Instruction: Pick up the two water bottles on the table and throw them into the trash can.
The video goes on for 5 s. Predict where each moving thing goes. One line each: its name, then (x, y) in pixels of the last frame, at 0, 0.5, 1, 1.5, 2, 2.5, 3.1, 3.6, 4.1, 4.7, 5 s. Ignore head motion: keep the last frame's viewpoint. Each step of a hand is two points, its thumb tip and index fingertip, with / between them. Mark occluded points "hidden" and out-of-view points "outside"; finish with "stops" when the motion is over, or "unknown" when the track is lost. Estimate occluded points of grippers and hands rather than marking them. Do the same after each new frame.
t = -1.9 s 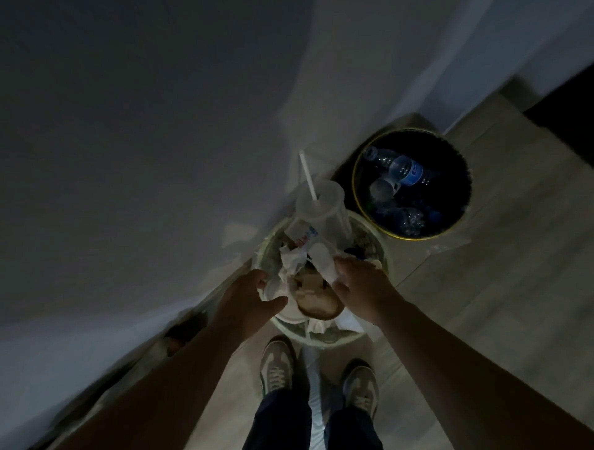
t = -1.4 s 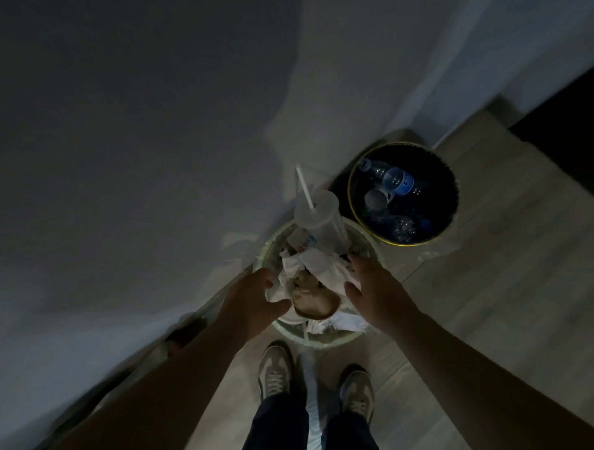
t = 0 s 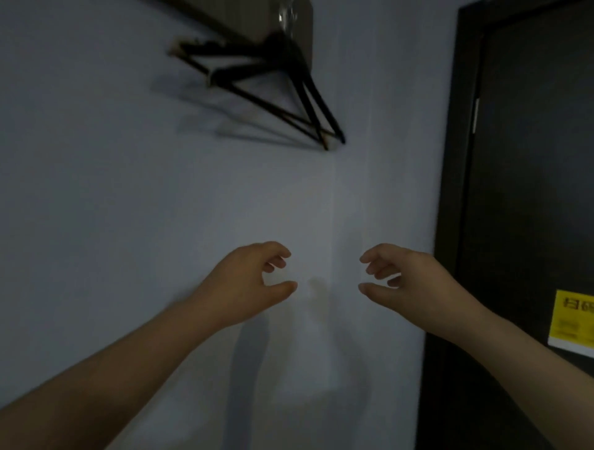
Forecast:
left hand: (296, 284)/(292, 254) (259, 272)/(256, 237) unknown
right hand: (358, 287)/(357, 261) (332, 274)/(331, 245) outside unknown

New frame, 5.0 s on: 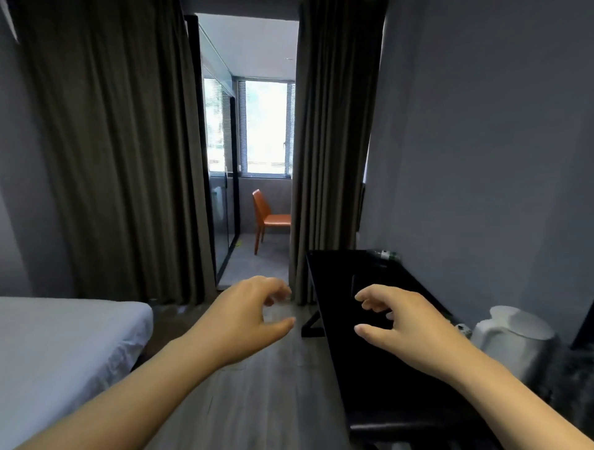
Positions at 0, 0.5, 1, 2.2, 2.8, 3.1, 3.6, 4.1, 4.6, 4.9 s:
clear water bottle with green cap: (461, 329) (461, 329) (461, 329) (461, 329) (460, 327) (457, 334) (454, 313) (414, 269) (341, 230) (321, 219)
left hand: (297, 319)/(296, 291) (305, 267)/(309, 255) (351, 246)/(356, 239) (409, 270)/(418, 268) (422, 288)/(429, 288) (420, 291)/(427, 291) (419, 284)/(425, 284) (383, 264)/(386, 262) (319, 229)/(320, 227) (298, 219)/(300, 216)
right hand: (353, 327)/(350, 297) (338, 286)/(342, 272) (376, 266)/(382, 258) (430, 297)/(442, 296) (460, 327)/(474, 327) (450, 334)/(468, 337) (443, 309)/(462, 313) (401, 263)/(415, 267) (330, 227)/(341, 229) (310, 217)/(321, 218)

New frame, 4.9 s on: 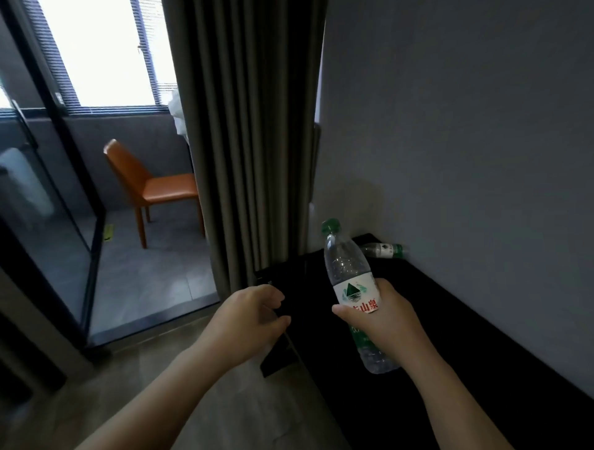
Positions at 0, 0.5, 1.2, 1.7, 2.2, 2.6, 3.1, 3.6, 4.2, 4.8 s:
clear water bottle with green cap: (358, 297) (339, 238) (374, 196) (390, 188) (417, 203) (421, 207) (419, 202) (399, 173) (387, 206) hidden
clear water bottle with green cap: (382, 251) (382, 251) (382, 251) (382, 251) (383, 251) (381, 261) (393, 238) (424, 213) (505, 285) hidden
left hand: (290, 317)/(287, 296) (276, 253)/(275, 241) (327, 205)/(326, 201) (363, 209)/(368, 203) (389, 236)/(391, 230) (387, 252)/(386, 246) (396, 230)/(398, 226) (417, 197)/(430, 190) (479, 245)/(513, 241) unknown
right hand: (334, 308)/(356, 290) (320, 245)/(340, 238) (362, 206)/(378, 203) (385, 204)/(403, 208) (409, 223)/(430, 227) (413, 229)/(431, 233) (414, 225)/(433, 228) (407, 204)/(433, 215) (430, 272)/(482, 333) unknown

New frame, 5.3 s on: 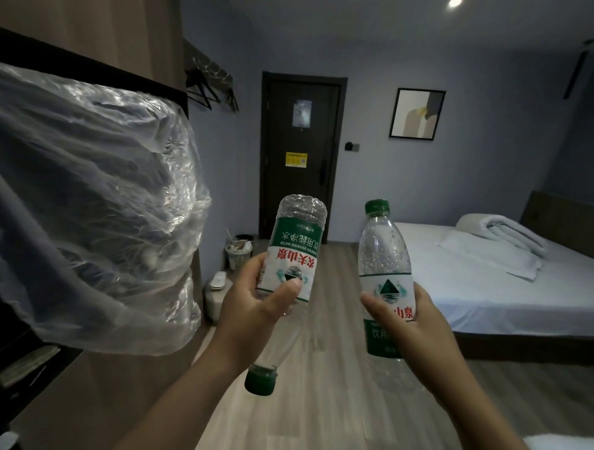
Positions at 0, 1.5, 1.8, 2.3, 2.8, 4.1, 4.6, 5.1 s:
clear water bottle with green cap: (387, 297) (327, 189) (324, 182) (308, 179) (295, 178) (262, 194) (259, 213) (258, 224)
clear water bottle with green cap: (286, 288) (299, 192) (298, 188) (285, 189) (271, 189) (246, 206) (244, 229) (248, 238)
left hand: (299, 287)/(289, 262) (304, 182)/(301, 177) (304, 179)/(301, 175) (291, 180)/(288, 177) (276, 179)/(273, 177) (249, 194)/(245, 195) (248, 217)/(242, 220) (245, 228)/(241, 230)
right hand: (371, 302)/(379, 286) (323, 187)/(325, 189) (321, 180)/(322, 182) (306, 179)/(307, 180) (292, 177)/(294, 179) (260, 193)/(262, 195) (257, 212)/(259, 214) (256, 223)/(259, 226)

